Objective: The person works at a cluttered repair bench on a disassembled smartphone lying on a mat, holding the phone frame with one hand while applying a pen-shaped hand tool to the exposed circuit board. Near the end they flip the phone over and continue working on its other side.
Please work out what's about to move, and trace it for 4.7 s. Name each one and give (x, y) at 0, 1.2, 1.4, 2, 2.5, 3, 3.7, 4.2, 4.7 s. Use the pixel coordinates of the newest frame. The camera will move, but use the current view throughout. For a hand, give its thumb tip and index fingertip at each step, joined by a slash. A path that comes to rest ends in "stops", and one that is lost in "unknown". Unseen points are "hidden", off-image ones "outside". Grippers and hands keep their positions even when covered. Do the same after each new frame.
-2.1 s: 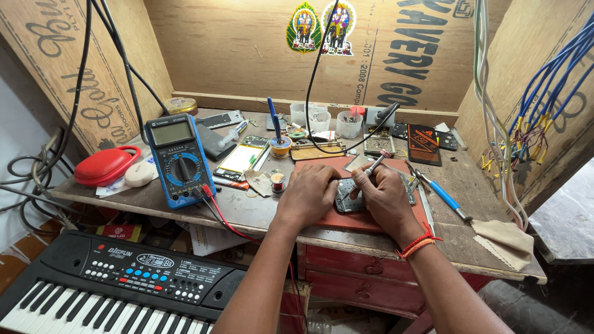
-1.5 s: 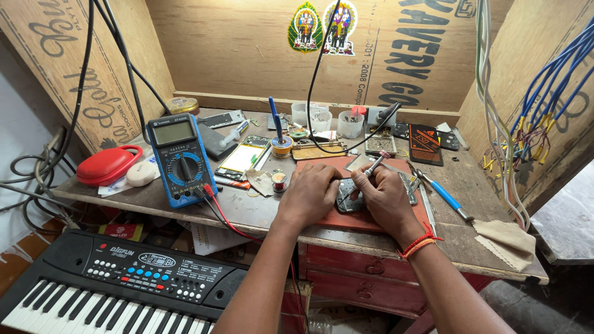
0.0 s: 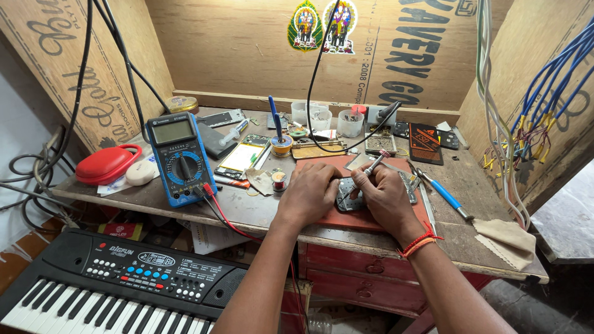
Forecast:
silver precision screwdriver with pink cap: (370, 170) (370, 169) (370, 169) (370, 169) (371, 169) (382, 166) (387, 165) stops
left hand: (338, 183)/(336, 179) (338, 183)/(336, 178) (338, 183)/(336, 179) (338, 183)/(336, 179) (338, 183)/(336, 178) (338, 183)/(335, 175) (338, 207)/(337, 204) (334, 175)/(334, 178) (318, 164)/(318, 164)
right hand: (354, 171)/(352, 179) (354, 172)/(353, 180) (355, 172)/(354, 179) (353, 173)/(352, 180) (355, 171)/(353, 178) (373, 160)/(372, 169) (379, 157)/(377, 167) stops

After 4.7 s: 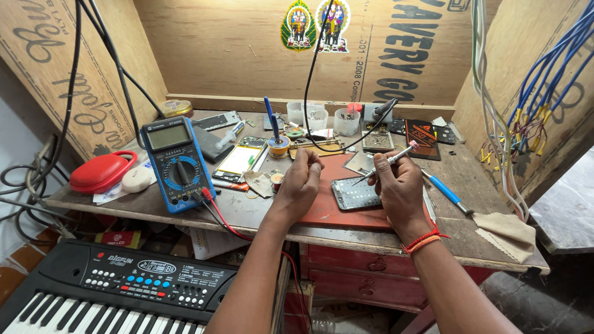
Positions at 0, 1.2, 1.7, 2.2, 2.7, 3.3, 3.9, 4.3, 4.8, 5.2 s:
silver precision screwdriver with pink cap: (388, 162) (367, 173) (370, 173) (371, 171) (378, 163) (357, 181) (355, 181) (350, 180) (361, 158) (383, 169)
left hand: (316, 164)/(316, 164) (322, 182)/(329, 160) (324, 182)/(330, 160) (324, 181)/(330, 160) (339, 191)/(335, 161) (340, 188)/(337, 156) (334, 180)/(330, 183) stops
right hand: (377, 154)/(376, 164) (353, 172)/(353, 173) (355, 171)/(355, 174) (357, 170)/(355, 172) (366, 160)/(360, 158) (352, 180)/(349, 161) (355, 178)/(350, 164) (348, 181)/(346, 165) (360, 163)/(352, 159) (376, 159)/(365, 170)

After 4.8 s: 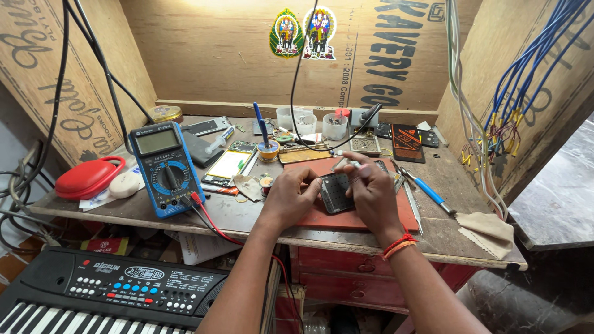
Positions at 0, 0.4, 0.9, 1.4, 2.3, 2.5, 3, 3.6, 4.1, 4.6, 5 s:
silver precision screwdriver with pink cap: (349, 161) (371, 172) (365, 175) stops
right hand: (349, 167)/(341, 163) (364, 162)/(353, 173) (355, 172)/(352, 179) (353, 172)/(350, 177) (353, 174)/(352, 181) (352, 174)/(351, 182) (351, 174)/(350, 181) (352, 173)/(351, 179) stops

